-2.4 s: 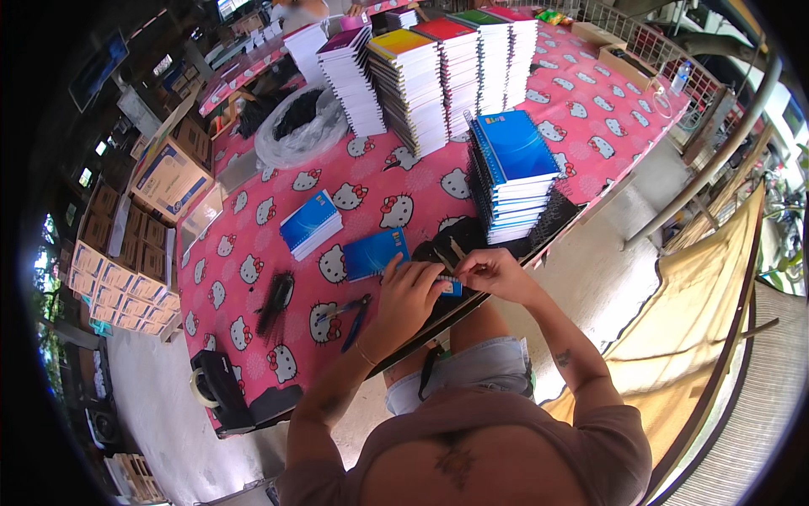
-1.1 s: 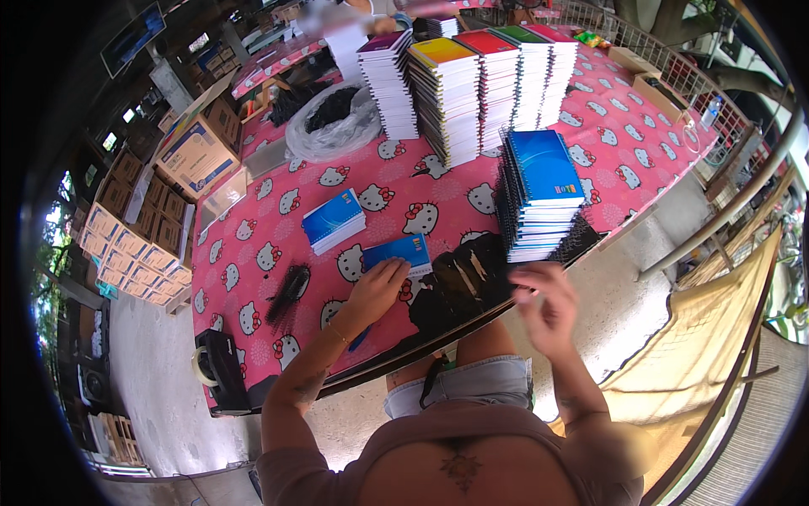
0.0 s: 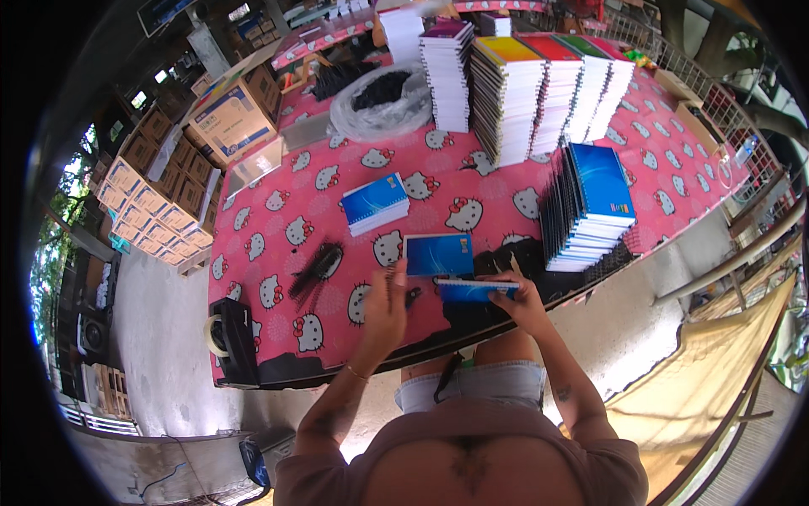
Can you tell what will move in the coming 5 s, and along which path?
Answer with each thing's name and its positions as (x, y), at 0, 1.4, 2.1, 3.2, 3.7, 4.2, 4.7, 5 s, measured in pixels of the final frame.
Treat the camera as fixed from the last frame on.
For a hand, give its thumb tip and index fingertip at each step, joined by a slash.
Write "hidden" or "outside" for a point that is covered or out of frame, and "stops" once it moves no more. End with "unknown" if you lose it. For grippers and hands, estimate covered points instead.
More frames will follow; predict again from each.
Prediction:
blue spiral notebook: (477, 291) (476, 289) (477, 294) (490, 292) (479, 304) (488, 305) (491, 294) (483, 295)
left hand: (400, 277)/(400, 269) (430, 274)/(426, 274) (463, 291)/(444, 252) (477, 317)/(458, 265) (477, 304)/(453, 247) (496, 320)/(474, 260) (505, 325)/(495, 269) (493, 298)/(497, 273)

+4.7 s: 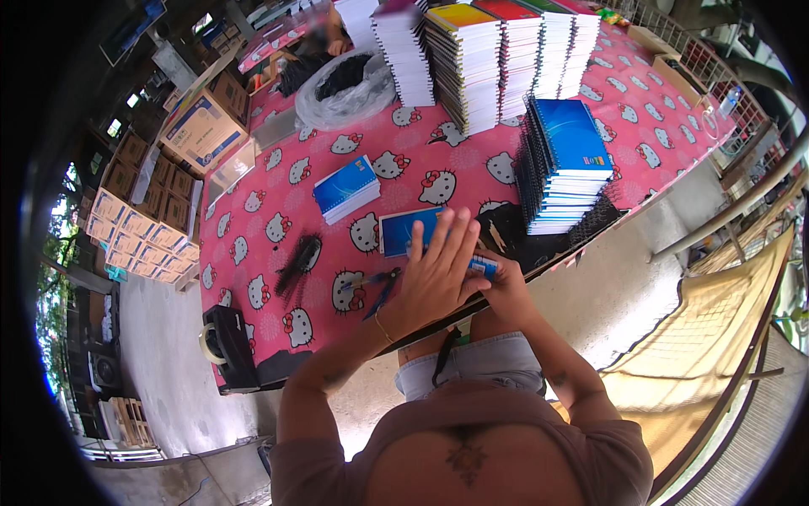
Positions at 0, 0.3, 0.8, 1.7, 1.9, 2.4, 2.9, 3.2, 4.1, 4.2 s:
blue spiral notebook: (470, 266) (463, 268) (464, 270) (584, 160) (564, 130) stops
blue spiral notebook: (410, 231) (410, 231) (410, 231) (410, 231) (410, 231) (411, 233) (415, 245) (452, 259) stops
left hand: (488, 296)/(472, 240) (473, 270)/(474, 244) (478, 271)/(476, 259) (573, 108)/(587, 81) (565, 98)/(571, 86) (413, 256)/(414, 236) (416, 256)/(407, 221) (437, 272)/(436, 258) (307, 265)/(297, 259) (307, 264)/(299, 257)
right hand: (470, 276)/(463, 254) (466, 275)/(462, 257) (490, 270)/(486, 257) (598, 140)/(599, 100) (581, 118)/(588, 99) (571, 266)/(572, 242) (467, 291)/(461, 268) (482, 267)/(474, 252) stops

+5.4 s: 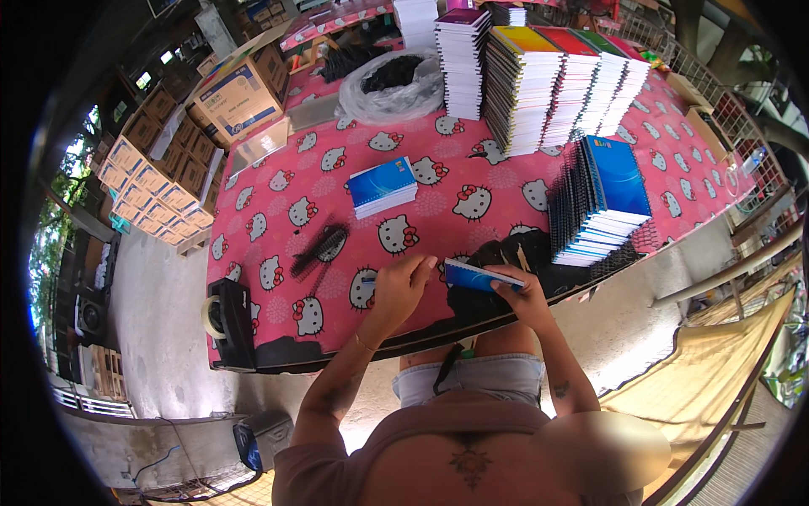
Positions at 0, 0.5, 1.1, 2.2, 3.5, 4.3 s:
blue spiral notebook: (483, 277) (480, 286) (492, 282) (495, 290) (502, 288) (620, 151)
left hand: (432, 267)/(430, 260) (454, 267)/(454, 244) (475, 306)/(457, 256) (500, 302)/(490, 246) (506, 291)/(506, 279) (575, 163)/(597, 159)
right hand: (493, 283)/(487, 271) (492, 289)/(486, 274) (503, 287)/(499, 270) (492, 295)/(490, 266) (520, 291)/(518, 279) (625, 224)/(653, 199)

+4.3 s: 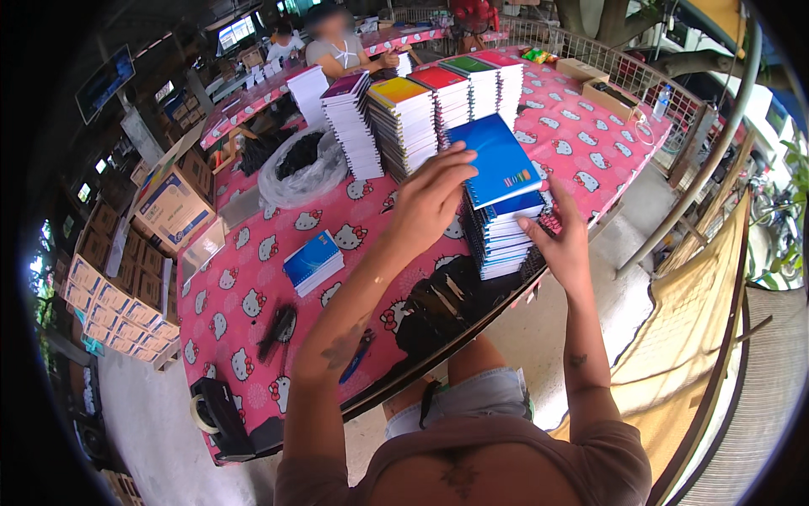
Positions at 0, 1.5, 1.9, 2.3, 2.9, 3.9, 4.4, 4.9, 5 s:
blue spiral notebook: (493, 161) (505, 176) stops
blue spiral notebook: (311, 258) (379, 254) (378, 258) (367, 245) (408, 307) (406, 322) stops
small stack of unbound blue notebooks: (315, 267) (382, 261) (375, 261) stops
left hand: (455, 188)/(472, 177) (376, 267)/(351, 241) (389, 279)/(383, 258) (374, 266)/(372, 245) (392, 312)/(377, 284) (295, 326)/(289, 325) (359, 335)/(355, 324) (357, 321)/(356, 317) (359, 318)/(357, 313)
right hand: (524, 221)/(546, 187) (407, 248)/(411, 239) (406, 257)/(410, 242) (422, 243)/(418, 238) (425, 305)/(425, 279) (417, 326)/(410, 315) stops

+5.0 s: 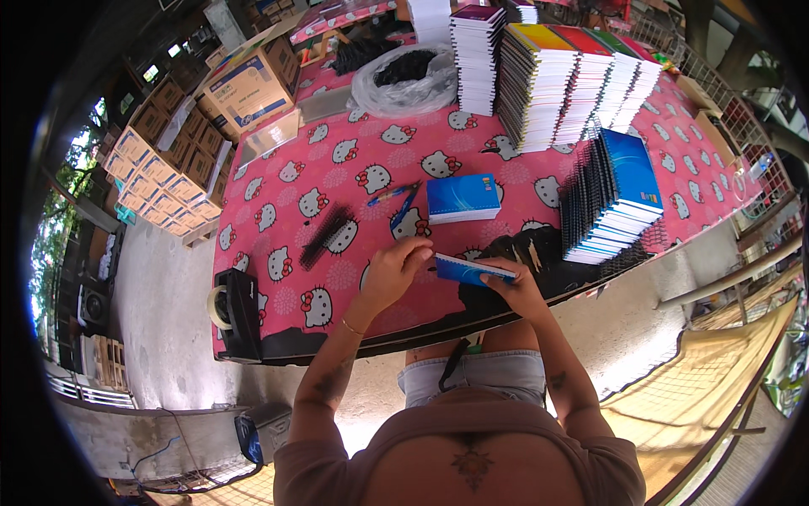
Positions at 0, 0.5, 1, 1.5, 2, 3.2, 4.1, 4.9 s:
blue spiral notebook: (475, 271) (482, 273) (494, 275) (495, 283) (491, 292) (493, 276) (478, 275) (496, 282)
black spiral binding coil: (427, 266) (384, 244) (390, 249) (396, 254) (403, 259) (453, 255) (464, 264) (504, 274)
left hand: (428, 254)/(427, 247) (455, 269)/(450, 240) (470, 278)/(458, 233) (479, 271)/(452, 212) (488, 309)/(468, 250) (507, 309)/(490, 255) (509, 321)/(502, 272) (500, 281)/(500, 266)
right hand: (483, 278)/(477, 265) (488, 276)/(483, 259) (500, 279)/(495, 262) (497, 282)/(492, 265) (492, 294)/(488, 275) (493, 285)/(488, 267) (489, 288)/(487, 271) (521, 283)/(519, 278)

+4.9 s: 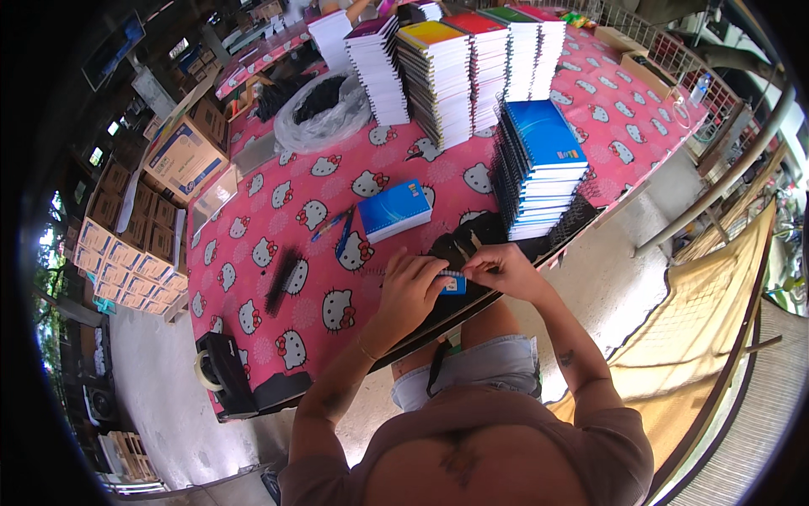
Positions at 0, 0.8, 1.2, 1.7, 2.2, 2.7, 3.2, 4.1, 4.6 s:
blue spiral notebook: (440, 282) (556, 114) (547, 134) stops
blue spiral notebook: (393, 207) (393, 207) (393, 207) (393, 205) (448, 272) (455, 263) (450, 262) (451, 273) (448, 278)
black spiral binding coil: (445, 272) (522, 129) (522, 142) (520, 135) stops
left hand: (448, 279)/(444, 265) (552, 85)/(558, 61) (540, 105)/(533, 100) (401, 217)/(404, 200) (397, 259)/(399, 246) (314, 272)/(310, 266) (400, 268)/(396, 257) (418, 269)/(414, 254) (410, 266)/(409, 260)
right hand: (471, 275)/(467, 271) (581, 118)/(576, 85) (562, 126)/(559, 110) (658, 173)/(652, 148) (459, 275)/(466, 243) (462, 268)/(459, 256) (459, 269)/(453, 256) (460, 278)/(452, 262) (457, 281)/(448, 266)

